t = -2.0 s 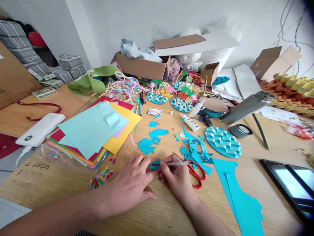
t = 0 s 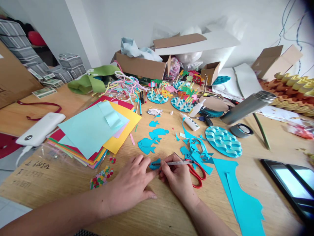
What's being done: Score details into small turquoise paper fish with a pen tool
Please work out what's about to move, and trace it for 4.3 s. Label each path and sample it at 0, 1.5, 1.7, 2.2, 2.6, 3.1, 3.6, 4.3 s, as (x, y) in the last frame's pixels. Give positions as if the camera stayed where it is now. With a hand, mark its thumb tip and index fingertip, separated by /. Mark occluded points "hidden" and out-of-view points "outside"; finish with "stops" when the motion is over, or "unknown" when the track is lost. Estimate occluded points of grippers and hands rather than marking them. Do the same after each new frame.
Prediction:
slim grey pen tool: (173, 163) (187, 166) (191, 167) (191, 170) (172, 161) (168, 162) (177, 169) (172, 147)
slender turquoise paper fish: (155, 165) (159, 164) (159, 164) (158, 164) (156, 166) (156, 166) (149, 164) (150, 153)
left hand: (156, 198)/(156, 175) (155, 196)/(158, 174) (155, 196)/(159, 175) (153, 197)/(157, 173) (159, 194)/(156, 176) (150, 191)/(152, 179) (160, 199)/(157, 175) (155, 182)/(154, 159)
right hand: (158, 159)/(163, 165) (172, 156)/(174, 165) (176, 157)/(176, 163) (184, 156)/(176, 152) (168, 162)/(163, 158) (166, 168)/(160, 161) (170, 164)/(168, 163) (166, 146)/(159, 145)

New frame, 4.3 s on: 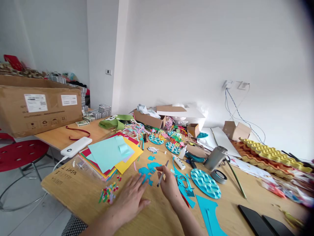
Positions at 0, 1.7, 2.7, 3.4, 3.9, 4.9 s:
slim grey pen tool: (163, 173) (154, 210) (162, 172) (159, 189) (152, 177) (163, 193)
slender turquoise paper fish: (147, 178) (147, 178) (146, 173) (146, 173) (147, 169) (151, 167)
wide turquoise paper fish: (144, 171) (144, 171) (144, 171) (144, 171) (147, 164) (149, 163)
oval turquoise paper fish: (152, 168) (150, 194) (150, 204) (143, 198) (141, 195) (145, 192)
oval turquoise paper fish: (156, 165) (156, 187) (151, 190) (148, 191) (145, 188) (148, 187)
small turquoise paper fish: (152, 158) (152, 158) (158, 167) (153, 186) (153, 188) (155, 187)
left hand: (149, 202)/(150, 182) (149, 187)/(146, 177) (153, 201)/(152, 194) (143, 187)/(151, 193) (130, 198)/(141, 202) (134, 206)/(144, 199)
right hand: (159, 171)/(155, 170) (153, 210)/(143, 209) (162, 172)/(158, 171) (161, 187)/(156, 188) (151, 177)/(145, 174) (161, 188)/(156, 188)

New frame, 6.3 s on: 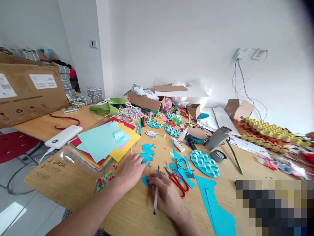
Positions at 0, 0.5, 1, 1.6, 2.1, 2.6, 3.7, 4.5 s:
slim grey pen tool: (156, 190) (162, 190) (168, 185) (172, 182) (159, 185) (165, 180) (164, 169) (166, 170)
small turquoise paper fish: (146, 181) (149, 181) (149, 178) (148, 176) (147, 174) (149, 177) (148, 176) (149, 174)
left hand: (142, 165)/(148, 164) (145, 178)/(147, 185) (144, 188)/(146, 193) (143, 190)/(147, 194) (143, 191)/(151, 186) (140, 195)/(150, 189) (144, 193)/(147, 189) (140, 186)/(146, 183)
right hand: (156, 185)/(148, 186) (157, 185)/(152, 185) (165, 179)/(158, 177) (169, 177)/(164, 180) (156, 182)/(148, 177) (160, 175)/(154, 172) (153, 165)/(155, 170) (156, 166)/(157, 171)

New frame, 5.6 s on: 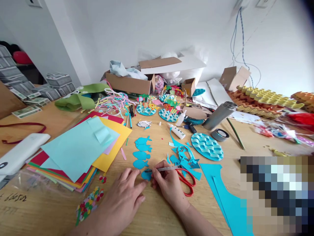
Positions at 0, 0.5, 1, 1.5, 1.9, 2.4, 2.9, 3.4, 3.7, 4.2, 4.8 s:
left hand: (138, 192)/(146, 187) (138, 191)/(146, 186) (138, 194)/(147, 185) (139, 196)/(149, 186) (139, 194)/(148, 187) (140, 195)/(147, 187) (131, 183)/(141, 180) (130, 184)/(141, 183) (130, 185)/(140, 184) stops

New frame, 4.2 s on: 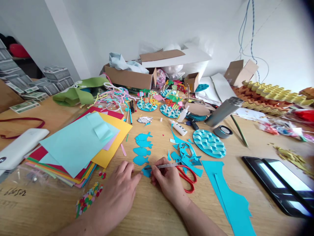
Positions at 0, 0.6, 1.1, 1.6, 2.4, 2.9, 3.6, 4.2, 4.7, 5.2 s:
slim grey pen tool: (161, 167) (161, 167) (162, 167) (162, 167) (162, 167) (162, 168) (162, 168) (162, 169) (169, 169) (165, 169)
left hand: (129, 183)/(140, 180) (128, 183)/(141, 179) (128, 184)/(140, 179) (128, 183)/(140, 179) (129, 182)/(139, 181) (128, 183)/(140, 180) (128, 184)/(139, 180) (128, 183)/(139, 179) (129, 183)/(140, 180) (126, 177)/(138, 175)
right hand: (149, 163)/(155, 169) (149, 163)/(155, 170) (149, 164)/(155, 170) (149, 165)/(156, 170) (149, 166)/(156, 171) (148, 166)/(156, 171) (149, 168)/(155, 172) (150, 169)/(155, 173) (155, 165)/(159, 172) (151, 166)/(155, 171)

